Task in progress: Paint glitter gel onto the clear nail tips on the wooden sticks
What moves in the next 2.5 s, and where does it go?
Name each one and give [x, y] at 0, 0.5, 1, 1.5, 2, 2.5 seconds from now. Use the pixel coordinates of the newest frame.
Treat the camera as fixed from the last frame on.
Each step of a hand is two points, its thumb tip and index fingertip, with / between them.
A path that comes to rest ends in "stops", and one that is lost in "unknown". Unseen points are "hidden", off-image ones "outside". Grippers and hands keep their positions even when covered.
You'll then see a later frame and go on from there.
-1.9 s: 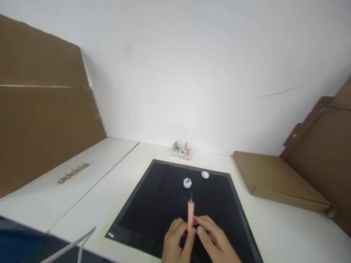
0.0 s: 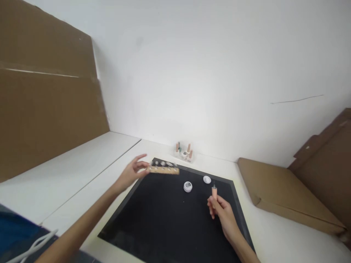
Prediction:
peach-handled nail brush: [214, 194] [237, 187] [236, 188] [230, 189] [228, 190] [204, 226]
wooden nail tip holder: [163, 169] [217, 228] [217, 228] [217, 228] [217, 228] hidden
small white glitter gel jar: [188, 186] [188, 186] [188, 186] [189, 186] [194, 195] [192, 187]
left hand: [149, 170]/[146, 157] [202, 223]/[201, 201] [188, 191]/[186, 184] [193, 190]/[191, 183] [197, 198]/[198, 190] [197, 189]/[195, 183]
right hand: [210, 196]/[208, 204] [232, 188]/[229, 194] [231, 189]/[229, 197] [229, 189]/[226, 198] [226, 190]/[223, 198] [206, 227]/[202, 228]

